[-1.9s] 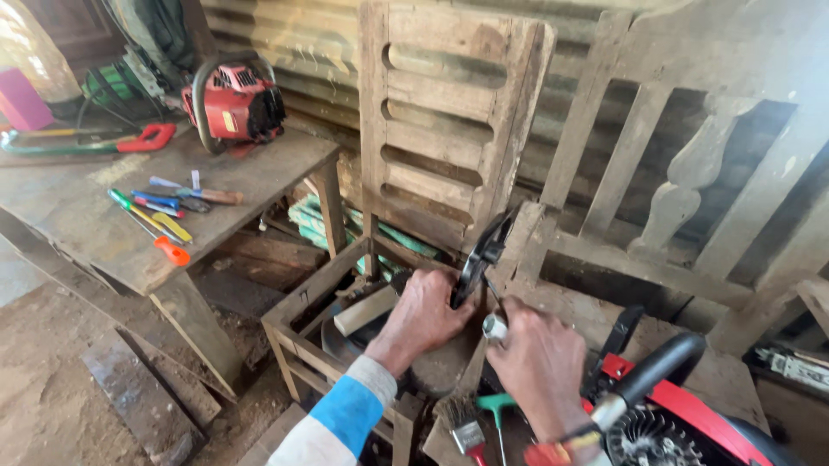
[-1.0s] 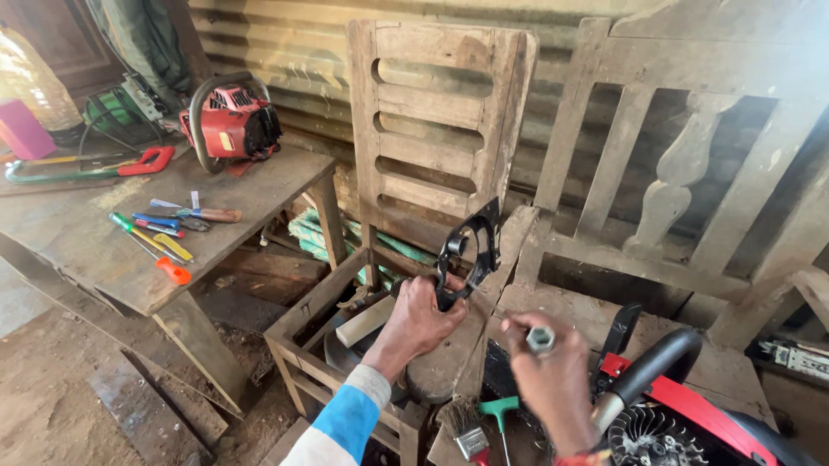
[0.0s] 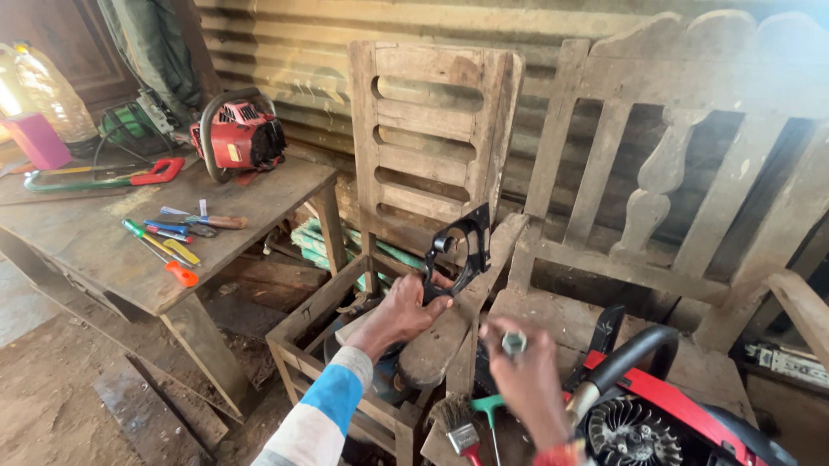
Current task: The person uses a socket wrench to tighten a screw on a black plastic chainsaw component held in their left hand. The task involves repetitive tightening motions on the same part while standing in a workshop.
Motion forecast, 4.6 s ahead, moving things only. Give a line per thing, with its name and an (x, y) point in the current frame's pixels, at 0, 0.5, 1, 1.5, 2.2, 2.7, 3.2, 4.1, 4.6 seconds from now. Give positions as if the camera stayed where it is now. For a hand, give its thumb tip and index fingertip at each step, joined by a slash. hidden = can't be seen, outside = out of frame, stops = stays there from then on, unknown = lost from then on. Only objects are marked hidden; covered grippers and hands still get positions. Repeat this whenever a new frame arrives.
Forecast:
black plastic chainsaw cover with round opening: (457, 252) (460, 251) (461, 237) (469, 232) (477, 238) (479, 235) (459, 241) (445, 248) (446, 247)
metal socket wrench with screwdriver shaft: (499, 330) (497, 330) (510, 332) (511, 327) (510, 295) (503, 287) (489, 296) (486, 297) (476, 308)
left hand: (447, 301)/(442, 284) (443, 293)/(444, 285) (440, 271)/(441, 264) (443, 263)/(447, 258) (455, 269)/(457, 266) (461, 271)/(457, 263) (443, 280)/(440, 274) (431, 288)/(426, 283) (436, 289)/(432, 279)
right hand: (487, 331)/(485, 333) (492, 334)/(493, 321) (508, 337)/(510, 323) (509, 331)/(512, 316) (512, 302)/(510, 293) (503, 291)/(503, 281) (487, 304)/(486, 296) (487, 303)/(488, 293) (480, 316)/(481, 308)

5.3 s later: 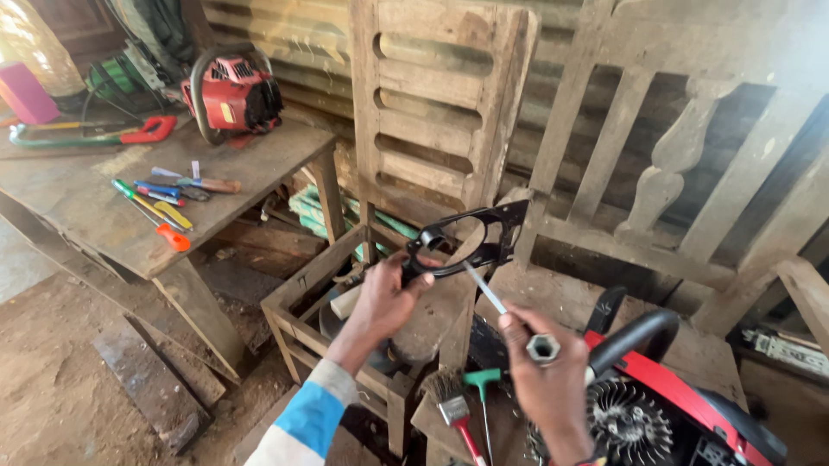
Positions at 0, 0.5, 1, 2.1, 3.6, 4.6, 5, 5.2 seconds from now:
black plastic chainsaw cover with round opening: (468, 241) (456, 276) (424, 278) (419, 265) (416, 295) (423, 272) stops
metal socket wrench with screwdriver shaft: (506, 312) (511, 357) (476, 368) (503, 344) (475, 360) (475, 347) (465, 353) (473, 346)
left hand: (426, 283)/(428, 270) (411, 309)/(416, 301) (380, 313)/(390, 307) (380, 309)/(383, 297) (405, 339)/(395, 324) (395, 326)/(380, 334) (393, 330)/(389, 318) (394, 325)/(376, 334)
right hand: (505, 321)/(507, 308) (510, 364)/(511, 346) (475, 377)/(479, 356) (500, 348)/(504, 330) (474, 368)/(475, 348) (475, 355)/(474, 346) (462, 362)/(462, 355) (472, 351)/(471, 347)

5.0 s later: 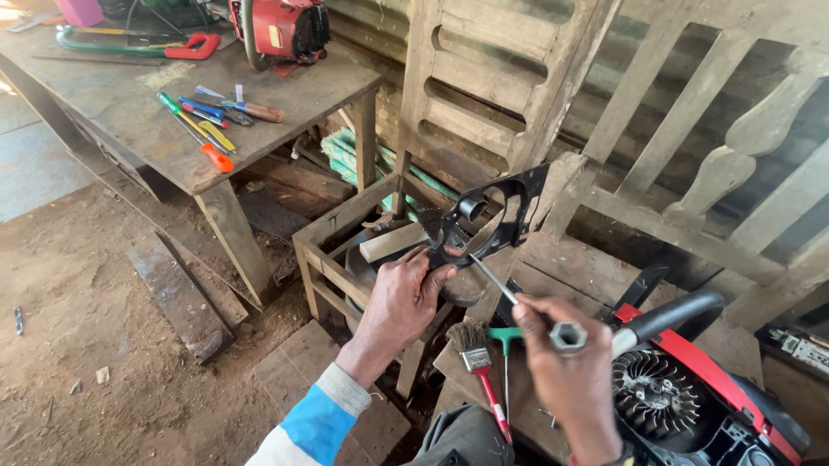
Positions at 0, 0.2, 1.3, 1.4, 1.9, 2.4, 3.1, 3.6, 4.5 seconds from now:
black plastic chainsaw cover with round opening: (486, 217) (486, 217) (489, 221) (491, 225) (498, 224) (504, 241) (509, 253) (514, 264) (500, 228)
metal socket wrench with screwdriver shaft: (519, 303) (528, 297) (510, 299) (505, 301) (488, 308) (485, 308) (516, 291) (541, 281) (489, 302)
left hand: (452, 270)/(448, 258) (451, 266)/(430, 273) (451, 274)/(452, 256) (454, 275)/(452, 255) (457, 277)/(453, 266) (463, 275)/(458, 258) (457, 287)/(461, 260) (458, 288)/(474, 259) (453, 256)/(433, 251)
right hand: (517, 311)/(515, 305) (527, 302)/(524, 299) (512, 307)/(510, 289) (507, 311)/(504, 302) (489, 324)/(494, 312) (493, 344)/(494, 322) (525, 309)/(522, 324) (548, 294)/(551, 299) (489, 310)/(484, 298)

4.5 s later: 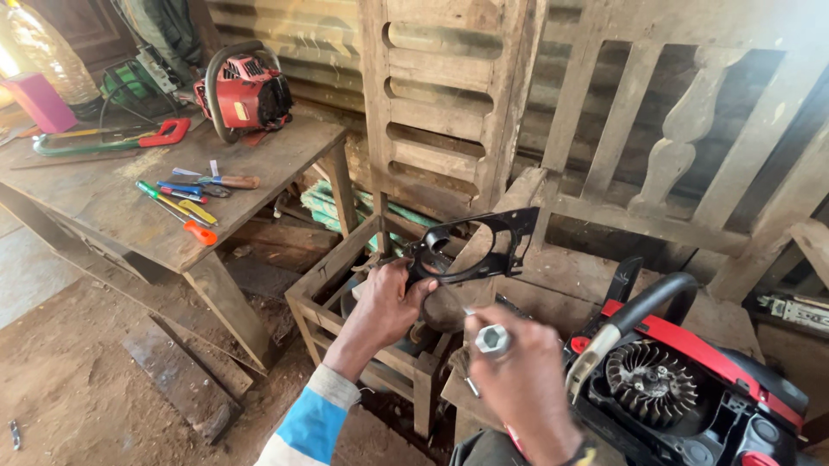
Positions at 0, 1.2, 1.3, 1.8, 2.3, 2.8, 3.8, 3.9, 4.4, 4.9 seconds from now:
metal socket wrench with screwdriver shaft: (473, 318) (471, 322) (496, 315) (466, 328) (484, 323) (454, 324) (466, 328) (466, 325) (467, 328) (475, 331)
left hand: (433, 282)/(415, 281) (431, 282)/(435, 270) (432, 283)/(435, 272) (433, 283)/(436, 272) (430, 283)/(436, 274) (417, 287)/(431, 275) (427, 285)/(441, 271) stops
right hand: (474, 326)/(467, 316) (473, 329)/(464, 322) (492, 327)/(488, 326) (466, 340)/(465, 330) (484, 333)/(482, 327) (450, 334)/(447, 325) (469, 336)/(458, 326) (463, 331)/(458, 319) (466, 334)/(460, 326) (470, 345)/(465, 332)

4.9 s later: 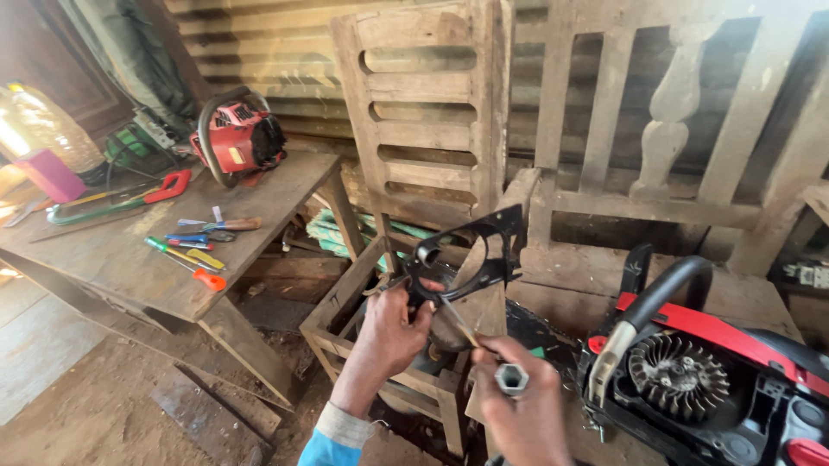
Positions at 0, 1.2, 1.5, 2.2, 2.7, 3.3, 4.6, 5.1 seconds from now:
metal socket wrench with screwdriver shaft: (479, 346) (508, 335) (515, 325) (519, 318) (502, 337) (515, 321) (518, 314) (511, 325)
left hand: (425, 307)/(435, 289) (444, 300)/(441, 291) (441, 300)/(441, 295) (443, 300)/(440, 294) (441, 300)/(439, 291) (448, 297)/(439, 292) stops
right hand: (476, 360)/(470, 347) (510, 346)/(510, 329) (519, 339)/(516, 323) (525, 328)/(522, 320) (512, 348)/(504, 331) (524, 338)/(518, 325) (523, 325)/(522, 314) (513, 340)/(509, 325)

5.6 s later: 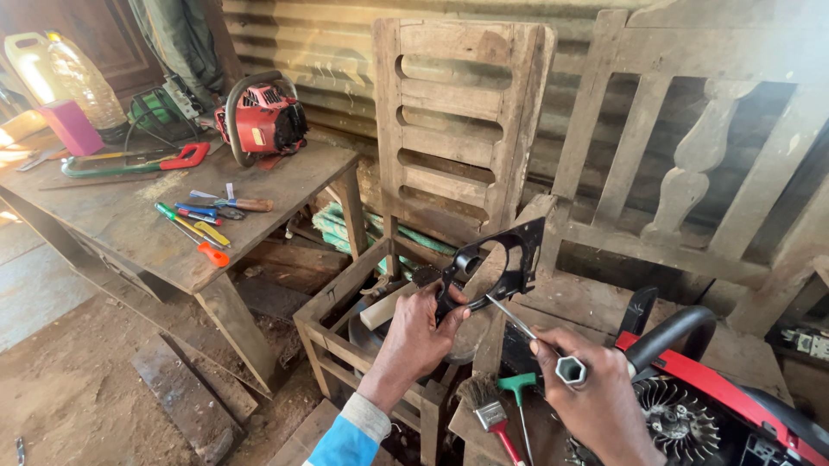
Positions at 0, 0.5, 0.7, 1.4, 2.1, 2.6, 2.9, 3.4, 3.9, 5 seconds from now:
metal socket wrench with screwdriver shaft: (535, 338) (517, 354) (521, 353) (536, 347) (539, 342) (528, 353) (528, 352) (534, 353) (511, 356) (481, 352)
right hand: (541, 352)/(540, 343) (523, 369)/(522, 366) (524, 366)/(523, 358) (534, 363)/(534, 355) (545, 355)/(543, 345) (535, 371)/(531, 354) (537, 367)/(532, 348) (537, 367)/(540, 354) (522, 375)/(523, 349) (487, 373)/(502, 349)

